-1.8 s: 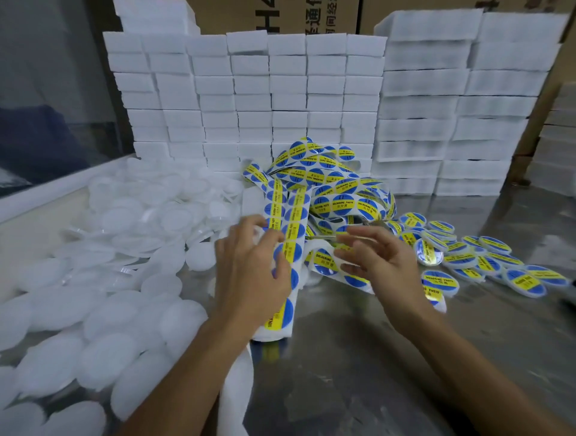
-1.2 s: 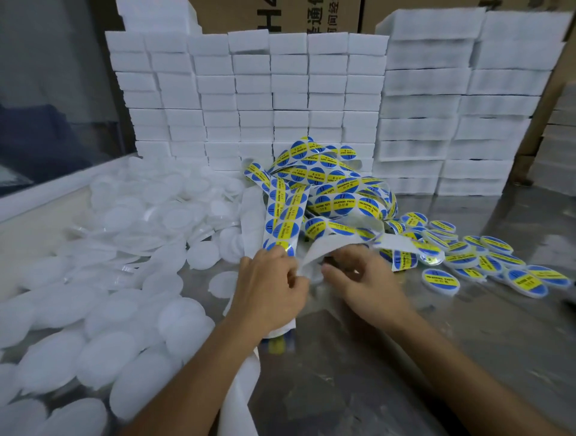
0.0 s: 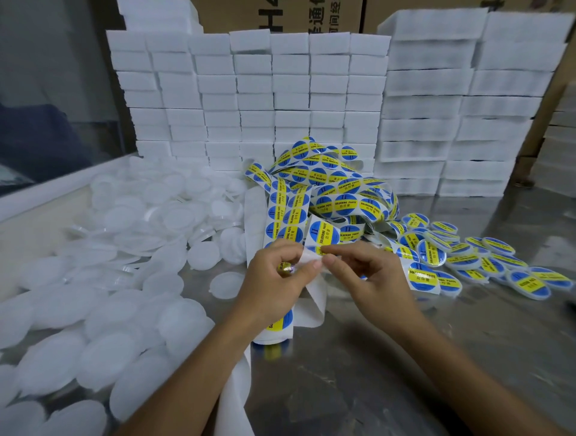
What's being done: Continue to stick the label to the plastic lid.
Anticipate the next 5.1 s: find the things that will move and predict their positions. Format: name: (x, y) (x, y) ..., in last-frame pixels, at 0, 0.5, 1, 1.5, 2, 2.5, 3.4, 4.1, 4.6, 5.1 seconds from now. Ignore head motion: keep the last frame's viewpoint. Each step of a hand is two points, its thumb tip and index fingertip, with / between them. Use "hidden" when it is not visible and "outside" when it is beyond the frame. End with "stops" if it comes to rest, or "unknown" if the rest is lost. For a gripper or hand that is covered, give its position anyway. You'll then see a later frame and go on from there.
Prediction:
strip of blue and yellow labels: (313, 256) (325, 259) (314, 256) (324, 261) stops
round blue and yellow label: (322, 236) (364, 232) (357, 224) (353, 239) (349, 239) (331, 234) (315, 248) (315, 251) (321, 247) (328, 248)
round white plastic lid: (226, 285) (226, 285) (236, 269) (248, 252) (260, 234) (298, 234) (313, 248) (314, 251) (320, 248) (326, 248)
left hand: (319, 260)/(319, 263) (319, 278)/(325, 276) (259, 229)/(259, 249) (238, 284)/(230, 278) (240, 230)/(244, 231) (290, 238)/(282, 231) (302, 252)/(293, 244) (310, 254)/(301, 246) (328, 269)/(319, 234) (326, 270)/(325, 237)
right hand: (326, 256)/(321, 250) (380, 225)/(375, 233) (369, 232)/(368, 222) (360, 241)/(365, 229) (357, 239)/(356, 239) (350, 242)/(342, 233) (333, 254)/(332, 247) (333, 255)/(333, 248) (326, 251)/(337, 221) (323, 254)/(324, 244)

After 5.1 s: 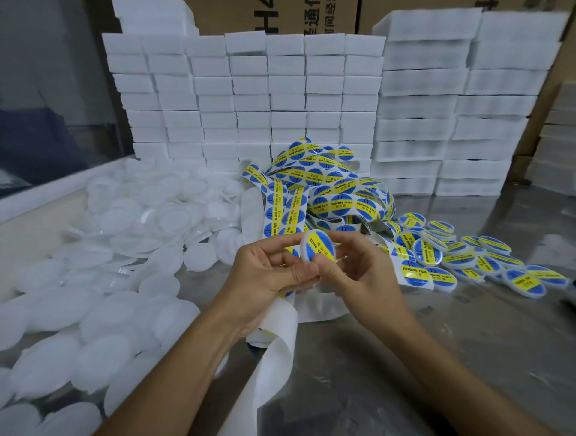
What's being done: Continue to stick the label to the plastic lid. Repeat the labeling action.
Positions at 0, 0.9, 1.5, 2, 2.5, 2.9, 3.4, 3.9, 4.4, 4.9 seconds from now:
strip of blue and yellow labels: (320, 209) (320, 209) (320, 209) (324, 257) (322, 257) (323, 269) (314, 268) (319, 262) (325, 262) (325, 262)
round blue and yellow label: (319, 247) (318, 252) (371, 243) (428, 251) (485, 259) stops
round white plastic lid: (318, 248) (317, 253) (371, 244) (428, 253) (485, 261) stops
round blue and yellow label: hidden hidden hidden hidden hidden (326, 255) (331, 262) (363, 233) (360, 236) (358, 230)
round white plastic lid: (200, 256) (200, 256) (200, 256) (200, 256) (200, 256) (200, 256) (200, 256) (200, 256) (204, 250) (208, 245)
left hand: (319, 270)/(319, 237) (305, 256)/(314, 241) (330, 284)/(314, 268) (335, 318)/(316, 290) (309, 300)/(308, 305) (339, 294)/(324, 283) (312, 272)/(314, 265) (297, 245)/(286, 256) (214, 266)/(199, 253) (212, 259)/(199, 231)
right hand: (317, 254)/(319, 244) (310, 268)/(317, 237) (378, 237)/(376, 227) (446, 241)/(459, 235) (354, 262)/(360, 259) (335, 268)/(337, 259) (324, 265)/(322, 261) (369, 244)/(369, 238) (367, 242)/(369, 234) (364, 239)/(367, 236)

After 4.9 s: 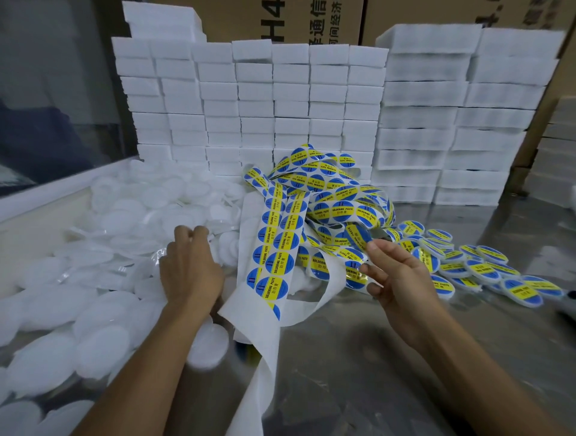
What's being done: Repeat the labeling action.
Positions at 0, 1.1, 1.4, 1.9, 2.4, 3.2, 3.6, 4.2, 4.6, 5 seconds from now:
round blue and yellow label: (358, 237) (349, 232) (350, 236) (319, 255) (317, 258) (332, 257) (326, 260) (328, 284) (314, 270) (315, 274)
round white plastic lid: (210, 247) (311, 248) (308, 249) (315, 256) (316, 258) (330, 257) (325, 261) (327, 284) (313, 271) (314, 275)
left hand: (213, 262)/(202, 233) (301, 254)/(294, 245) (302, 257)/(291, 247) (310, 263)/(298, 251) (311, 264)/(301, 253) (321, 269)/(322, 247) (326, 270)/(324, 247) (335, 291)/(337, 261) (312, 254)/(315, 254) (305, 276)/(317, 249)
right hand: (364, 246)/(367, 243) (345, 249)/(355, 239) (362, 243)/(359, 241) (336, 259)/(332, 253) (335, 262)/(331, 255) (321, 273)/(332, 243) (329, 263)/(328, 246) (335, 261)/(336, 275) (313, 280)/(317, 255) (328, 266)/(325, 256)

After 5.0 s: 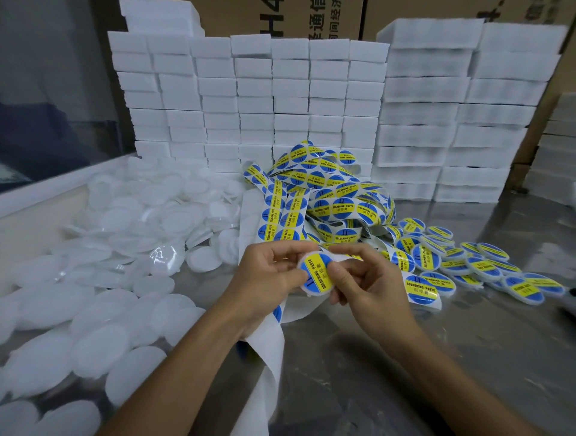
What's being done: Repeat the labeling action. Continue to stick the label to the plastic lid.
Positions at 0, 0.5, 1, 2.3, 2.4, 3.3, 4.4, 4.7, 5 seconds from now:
strip of blue and yellow labels: (320, 210) (320, 210) (320, 210) (318, 269) (317, 269) (322, 260) (318, 213) stops
round blue and yellow label: (317, 272) (400, 237) hidden (455, 270) stops
round white plastic lid: (316, 273) (399, 238) hidden (455, 272) stops
round blue and yellow label: hidden hidden hidden (326, 256) (326, 256) (362, 239) (352, 241) (355, 244) (355, 230)
round white plastic lid: (167, 258) (167, 258) (167, 258) (167, 258) (167, 258) (167, 258) (230, 253) (245, 252) (291, 247)
left hand: (307, 274)/(318, 247) (297, 262)/(293, 256) (338, 295)/(311, 289) (317, 271)/(320, 279) (316, 269)/(318, 281) (301, 245)/(287, 264) (215, 283)/(218, 279) (254, 256)/(249, 237) (301, 256)/(300, 228)
right hand: (330, 264)/(326, 254) (415, 247)/(407, 233) (446, 256)/(448, 249) (325, 272)/(323, 262) (327, 271)/(325, 266) (374, 249)/(369, 251) (358, 258)/(366, 242) (361, 255)/(365, 250) (338, 257)/(359, 236)

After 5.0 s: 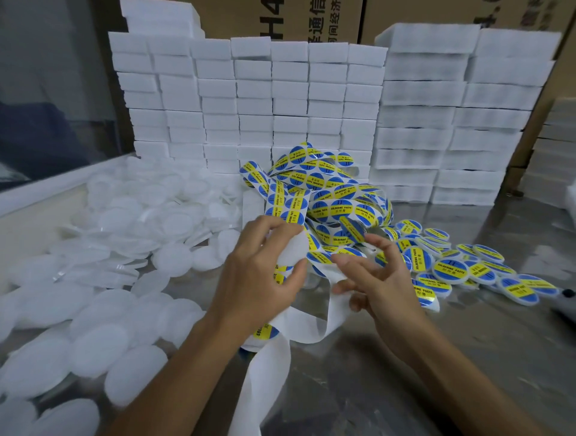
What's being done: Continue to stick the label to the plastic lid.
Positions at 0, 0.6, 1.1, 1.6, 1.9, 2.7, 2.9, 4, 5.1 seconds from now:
round blue and yellow label: (353, 230) (347, 232) (365, 233) (321, 257) (320, 257) (330, 256) (337, 263) (324, 262) (531, 294)
round white plastic lid: (290, 246) (321, 252) (311, 249) (318, 257) (317, 257) (328, 257) (335, 264) (324, 263) (531, 295)
left hand: (300, 256)/(298, 228) (308, 258)/(304, 245) (300, 256)/(295, 247) (309, 262)/(303, 252) (310, 263)/(302, 254) (323, 269)/(323, 248) (339, 275)/(336, 247) (315, 262)/(322, 248) (320, 268)/(314, 280)
right hand: (335, 257)/(357, 236) (333, 261)/(353, 239) (374, 244)/(372, 242) (338, 261)/(338, 256) (336, 261)/(337, 258) (331, 264)/(336, 242) (350, 252)/(343, 254) (334, 262)/(332, 253) (384, 253)/(387, 245)

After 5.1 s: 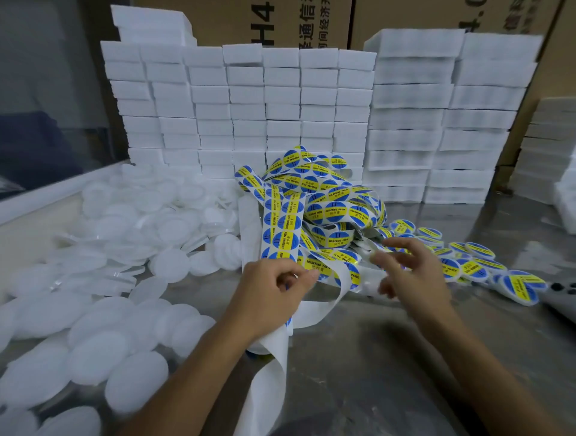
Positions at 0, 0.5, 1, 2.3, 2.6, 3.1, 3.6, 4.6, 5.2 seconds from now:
strip of blue and yellow labels: (320, 265) (307, 274) (310, 274) (314, 266) stops
round blue and yellow label: hidden hidden (328, 273) (346, 248) (339, 257) (335, 257) (341, 249) (318, 261) (324, 263)
round white plastic lid: (169, 265) (169, 265) (169, 265) hidden (208, 241) (260, 240) (274, 240) (314, 262) (322, 264)
left hand: (316, 269)/(310, 281) (309, 280)/(293, 265) (308, 287)/(307, 286) (190, 273)/(177, 263) (203, 238)/(205, 246) (250, 225)/(260, 226) (265, 243)/(260, 238) (308, 266)/(303, 255) (317, 271)/(316, 263)
right hand: (378, 253)/(381, 245) (315, 288)/(316, 274) (322, 277)/(319, 270) (355, 257)/(352, 247) (344, 265)/(348, 256) (340, 261)/(343, 261) (350, 255)/(353, 245) (332, 264)/(333, 263) (330, 265)/(335, 263)

